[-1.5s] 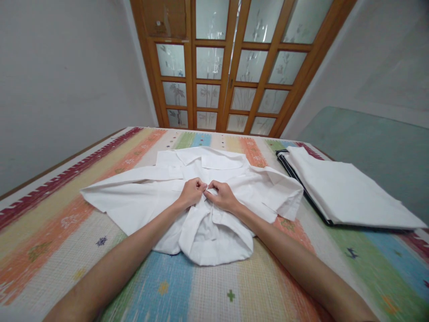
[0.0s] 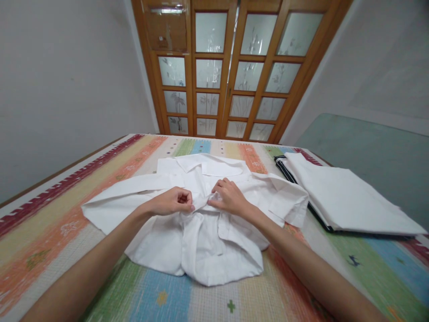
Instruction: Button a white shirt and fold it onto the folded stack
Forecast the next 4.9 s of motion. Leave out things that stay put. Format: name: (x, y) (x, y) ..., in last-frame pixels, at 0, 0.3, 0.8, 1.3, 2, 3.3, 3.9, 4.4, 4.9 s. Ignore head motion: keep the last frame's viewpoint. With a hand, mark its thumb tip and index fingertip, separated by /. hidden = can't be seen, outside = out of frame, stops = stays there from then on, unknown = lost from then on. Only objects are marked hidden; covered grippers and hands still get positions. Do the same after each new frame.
white button-up shirt: (202, 210) (203, 212) (206, 213) (205, 213) (204, 215) (204, 214) (204, 214) (209, 218) (208, 229)
left hand: (195, 210)/(187, 211) (187, 199)/(187, 200) (211, 195)/(207, 198) (207, 190)/(204, 195) (207, 191)/(201, 195) (207, 189)/(202, 195) (205, 190)/(203, 195) (190, 188)/(188, 192) (194, 194)/(190, 199)
right hand: (210, 203)/(213, 196) (217, 196)/(214, 196) (214, 194)/(212, 200) (205, 194)/(204, 197) (207, 197)/(204, 197) (205, 194)/(205, 195) (205, 195)/(205, 195) (219, 198)/(217, 198) (215, 189)/(211, 190)

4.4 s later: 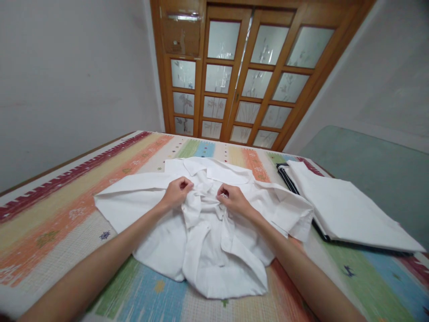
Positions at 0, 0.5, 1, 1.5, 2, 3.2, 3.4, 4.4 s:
white button-up shirt: (208, 216) (207, 226) stops
left hand: (193, 186)/(191, 189) (197, 191)/(193, 195) (191, 184)/(192, 181) (209, 186)/(209, 190) (211, 185)/(208, 188) (209, 184)/(207, 189) (209, 185)/(207, 188) (184, 178)/(183, 181)
right hand: (219, 198)/(218, 197) (217, 189)/(212, 190) (222, 187)/(215, 190) (219, 186)/(215, 191) (210, 189)/(210, 191) (210, 189)/(210, 190) (210, 190)/(209, 190) (230, 179)/(230, 179)

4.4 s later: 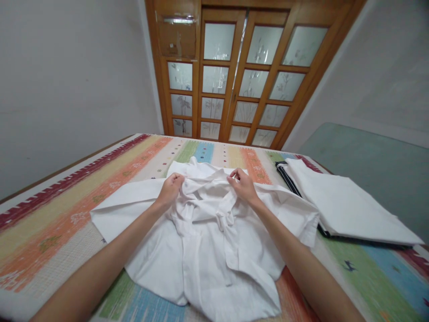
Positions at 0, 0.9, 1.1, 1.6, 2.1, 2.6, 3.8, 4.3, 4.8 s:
white button-up shirt: (206, 226) (206, 229) (206, 229) (207, 228) (204, 229) (204, 230) (196, 233) (188, 220) (142, 127)
left hand: (184, 178)/(183, 182) (193, 192)/(192, 196) (209, 186)/(207, 189) (206, 189)/(208, 191) (205, 189)/(206, 190) (201, 189)/(203, 189) (167, 230)/(162, 192) (184, 207)/(183, 182) (139, 129)/(144, 122)
right hand: (229, 178)/(230, 178) (215, 184)/(216, 181) (212, 186)/(213, 186) (212, 188)/(211, 189) (206, 191)/(208, 191) (206, 192)/(206, 192) (222, 210)/(223, 189) unknown

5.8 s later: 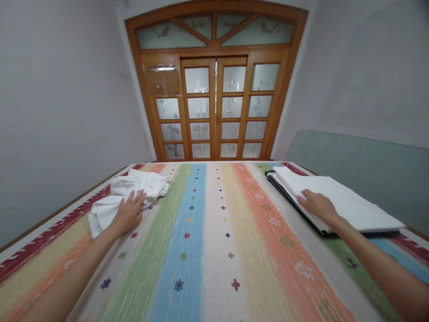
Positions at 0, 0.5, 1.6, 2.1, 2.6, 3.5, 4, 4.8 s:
white button-up shirt: (335, 200) hidden (254, 253) (234, 227) (234, 229) (219, 221) (217, 215) (217, 212)
left hand: (137, 211)/(146, 195) (173, 219)/(179, 206) (220, 226)/(217, 231) (160, 205)/(167, 204) (188, 218)/(195, 204) (168, 237)/(174, 240) (181, 223)/(190, 217) (217, 241)/(217, 233)

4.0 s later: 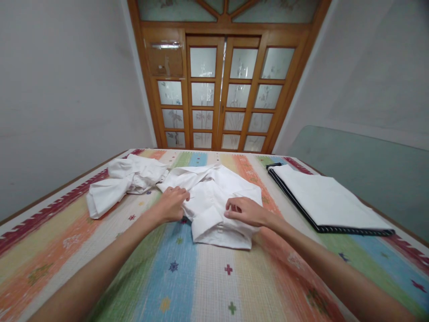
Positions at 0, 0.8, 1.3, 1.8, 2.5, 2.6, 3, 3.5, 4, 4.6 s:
white button-up shirt: (216, 204) (216, 201) (216, 204) (216, 204) (214, 206) (214, 207) (213, 214) (212, 218) stops
left hand: (179, 210)/(188, 205) (214, 229)/(214, 221) (213, 230)/(208, 237) (212, 226)/(214, 228) (211, 217)/(212, 220) (207, 214)/(207, 218) (183, 217)/(181, 222) (180, 228)/(178, 231) (211, 210)/(209, 213) (204, 210)/(204, 215)
right hand: (226, 217)/(229, 216) (226, 224)/(223, 225) (227, 231)/(229, 237) (224, 226)/(222, 229) (218, 234)/(207, 235) (214, 241)/(205, 243) (235, 225)/(233, 222) (214, 208)/(215, 211) (214, 207)/(211, 210) (210, 206)/(208, 209)

